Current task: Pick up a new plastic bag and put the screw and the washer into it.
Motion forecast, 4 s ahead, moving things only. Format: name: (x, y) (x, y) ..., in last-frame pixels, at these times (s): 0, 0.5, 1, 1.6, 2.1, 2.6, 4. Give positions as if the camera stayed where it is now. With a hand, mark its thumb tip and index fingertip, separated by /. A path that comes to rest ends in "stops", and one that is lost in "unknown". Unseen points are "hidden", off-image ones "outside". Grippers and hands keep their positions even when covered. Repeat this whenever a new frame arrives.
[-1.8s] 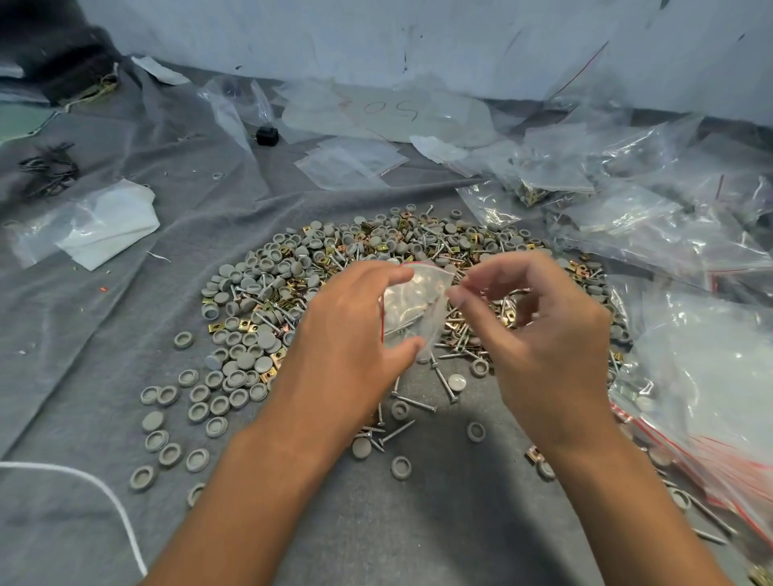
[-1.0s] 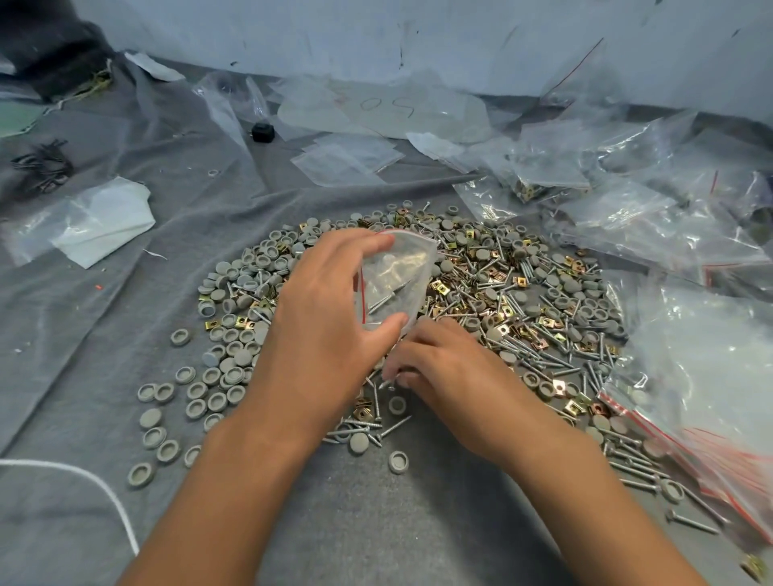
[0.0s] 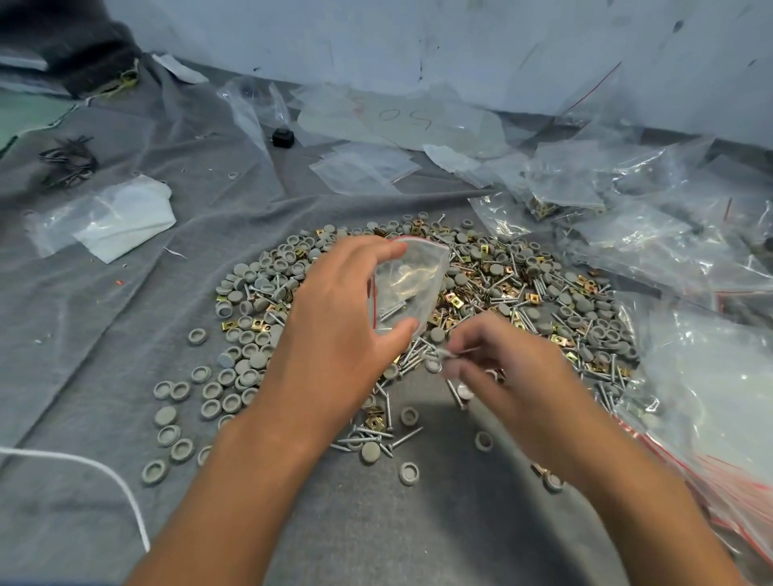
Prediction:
clear zip bag with red seal: (408, 285) (424, 304) (425, 304) (403, 277) (406, 283) (420, 301) (428, 305)
silver screw: (449, 353) (447, 280) hidden hidden hidden hidden hidden
grey plastic washer: (465, 390) (465, 390) (465, 390) (465, 390) (465, 390) (465, 390) (485, 380)
left hand: (416, 324)/(401, 244) (435, 337)/(427, 257) (437, 338)/(429, 258) (407, 314)/(391, 237) (411, 318)/(398, 241) (424, 332)/(416, 256) (432, 341)/(425, 259)
right hand: (440, 365)/(441, 358) (454, 292)/(452, 278) (456, 297)/(451, 272) (404, 409)/(410, 406) (391, 478)/(401, 460) (453, 306)/(456, 300) (483, 384)/(485, 363)

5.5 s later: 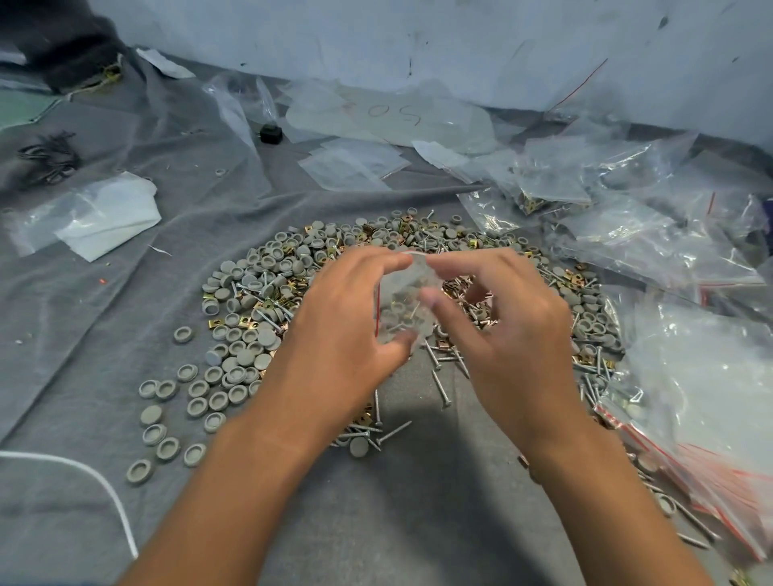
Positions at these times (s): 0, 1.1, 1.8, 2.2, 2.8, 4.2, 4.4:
clear zip bag with red seal: (407, 302) (385, 272) (407, 296) (410, 294) (410, 296) (420, 297) (420, 296)
square brass nut: hidden (446, 329) (427, 281) hidden hidden hidden hidden
square brass nut: hidden hidden hidden hidden (447, 341) (448, 306) (440, 300)
left hand: (418, 330)/(411, 257) (397, 311)/(380, 234) (419, 331)/(411, 257) (410, 332)/(408, 254) (416, 333)/(408, 253) (412, 316)/(425, 298) (413, 322)/(424, 277)
right hand: (428, 285)/(432, 264) (438, 326)/(433, 324) (425, 293)/(428, 277) (462, 289)/(462, 281) (439, 346)/(439, 341) (455, 317)/(465, 289) (448, 305)/(452, 292)

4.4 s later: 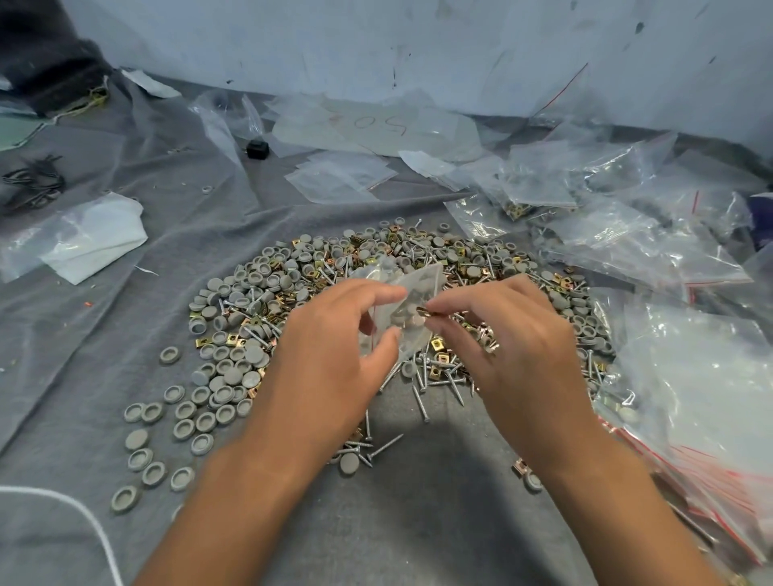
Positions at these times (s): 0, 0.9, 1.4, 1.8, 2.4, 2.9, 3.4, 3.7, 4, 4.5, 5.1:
clear zip bag with red seal: (405, 308) (398, 305) (399, 306) (397, 305) (398, 306) (401, 311) (404, 298) (407, 309) (433, 308) (428, 342) (427, 353)
square brass nut: hidden (435, 375) (435, 375) (435, 373) (449, 341) hidden hidden hidden hidden hidden hidden
left hand: (399, 335)/(408, 289) (398, 336)/(401, 281) (399, 335)/(401, 280) (397, 336)/(399, 278) (399, 338)/(400, 280) (403, 336)/(405, 280) (404, 307)/(410, 277) (400, 294)/(367, 242) (412, 289)/(375, 229) (420, 295)/(390, 244) (431, 307)/(388, 278)
right hand: (432, 317)/(436, 304) (444, 349)/(445, 342) (440, 351)/(435, 342) (431, 369)/(432, 352) (446, 345)/(439, 342) (434, 311)/(416, 288) (473, 278)/(458, 270) (460, 292)/(471, 248) (490, 274)/(524, 230) (480, 296)/(499, 240) (460, 305)/(492, 245)

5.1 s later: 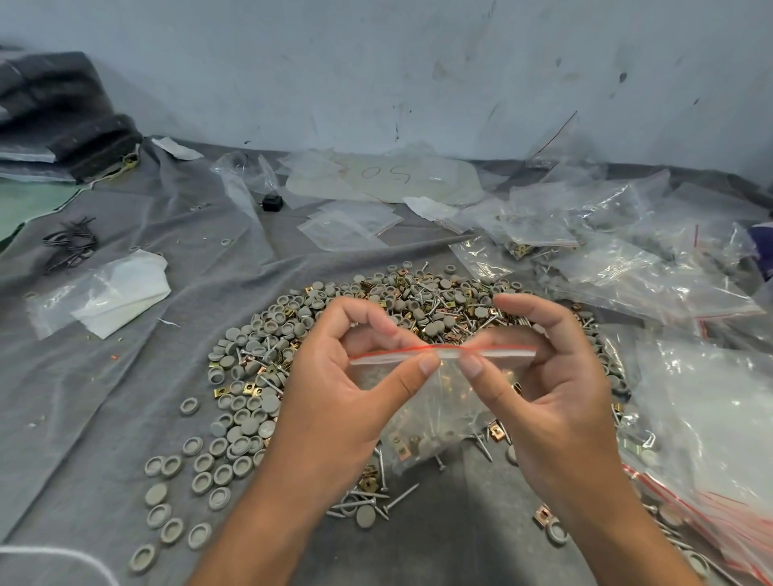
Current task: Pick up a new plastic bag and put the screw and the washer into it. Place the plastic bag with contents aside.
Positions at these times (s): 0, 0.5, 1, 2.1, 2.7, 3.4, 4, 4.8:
clear zip bag with red seal: (437, 405) (443, 407) (455, 403) (467, 389) (626, 209) hidden hidden hidden
clear zip bag with red seal: hidden hidden hidden hidden hidden hidden (457, 364) (403, 355)
left hand: (439, 360)/(397, 333) (452, 360)/(408, 334) (442, 354)/(386, 332) (421, 351)/(416, 317) (380, 322)/(372, 284) (416, 335)/(395, 305) (413, 345)/(422, 342) (430, 392)/(427, 373)
right hand: (466, 357)/(493, 298) (450, 364)/(487, 308) (473, 360)/(506, 297) (511, 350)/(512, 302) (691, 153)/(697, 154) (737, 430)/(734, 410) (536, 284)/(472, 302) (426, 364)/(451, 325)

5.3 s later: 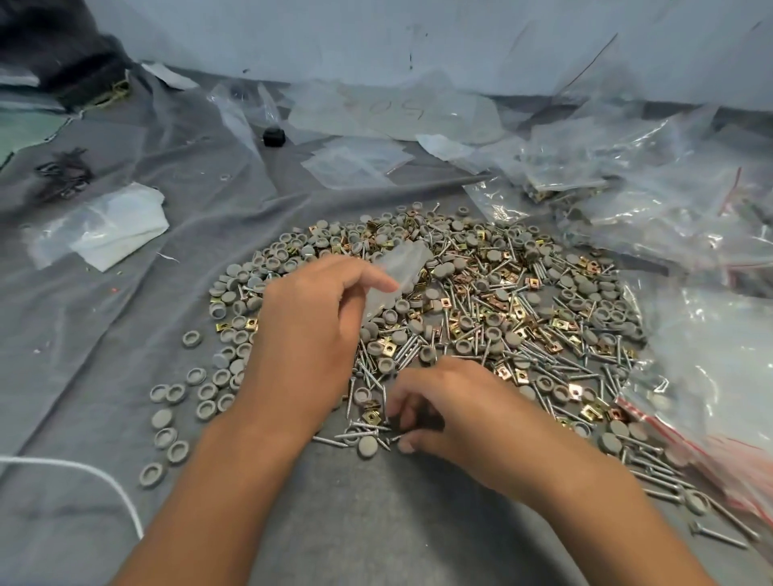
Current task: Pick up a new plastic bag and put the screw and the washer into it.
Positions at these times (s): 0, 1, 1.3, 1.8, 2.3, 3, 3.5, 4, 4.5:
clear zip bag with red seal: (393, 278) (385, 273) (386, 283) (414, 297) (391, 292) (386, 296) (392, 294) (405, 300) (388, 287)
silver screw: (438, 389) (438, 389) (438, 389) (438, 389) (439, 408) (440, 438) (442, 335) hidden hidden
left hand: (359, 287)/(395, 279) (362, 287)/(392, 278) (400, 309)/(399, 281) (424, 348)/(422, 301) (407, 319)/(399, 266) (404, 317)/(395, 263) (408, 323)/(402, 270) (418, 333)/(415, 283) (403, 315)/(394, 260)
right hand: (391, 443)/(387, 413) (365, 436)/(360, 417) (384, 413)/(388, 418) (425, 326)/(419, 313) (417, 375)/(427, 356) (426, 418)/(417, 413) (459, 330)/(456, 351) (417, 326)/(425, 283) (386, 418)/(386, 397)

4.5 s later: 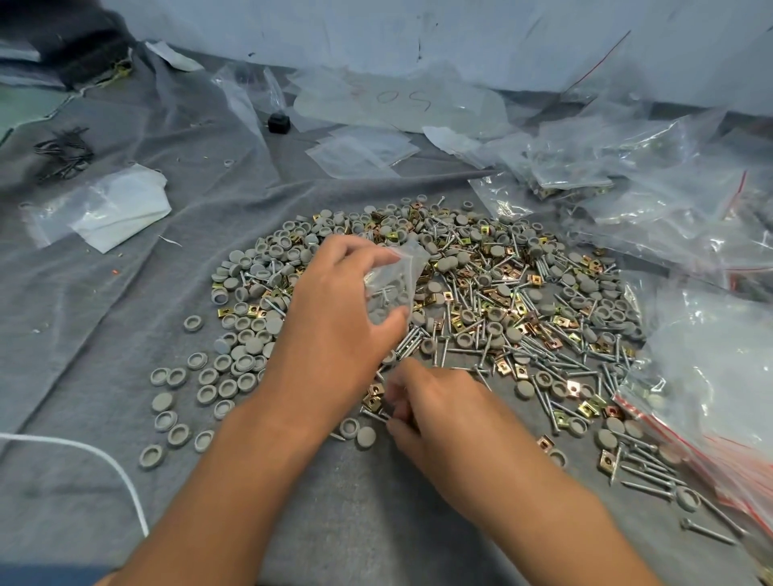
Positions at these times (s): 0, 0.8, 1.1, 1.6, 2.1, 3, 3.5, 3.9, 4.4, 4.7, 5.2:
clear zip bag with red seal: (394, 278) (392, 278) (405, 284) (392, 281) (389, 280) (393, 283) (417, 287) (411, 292) stops
silver screw: (396, 424) (397, 416) (417, 301) hidden hidden hidden hidden hidden hidden hidden hidden
square brass nut: hidden (378, 400) (378, 400) (378, 400) (380, 397) (429, 334) (425, 303) (406, 304) hidden hidden hidden
left hand: (407, 307)/(400, 251) (406, 307)/(399, 248) (412, 318)/(408, 267) (400, 302)/(396, 245) (400, 303)/(396, 245) (405, 306)/(403, 250) (429, 323)/(428, 276) (428, 312)/(431, 283) (436, 324)/(433, 269) (431, 323)/(433, 268) (427, 318)/(427, 259)
right hand: (387, 408)/(387, 387) (396, 397)/(399, 396) (431, 308)/(425, 307) (402, 381)/(396, 362) (376, 400)/(369, 379) (417, 349)/(429, 345) (425, 315)/(432, 310) (425, 310)/(424, 292) (434, 298)/(459, 274) (426, 302)/(432, 296) (451, 322)/(446, 306)

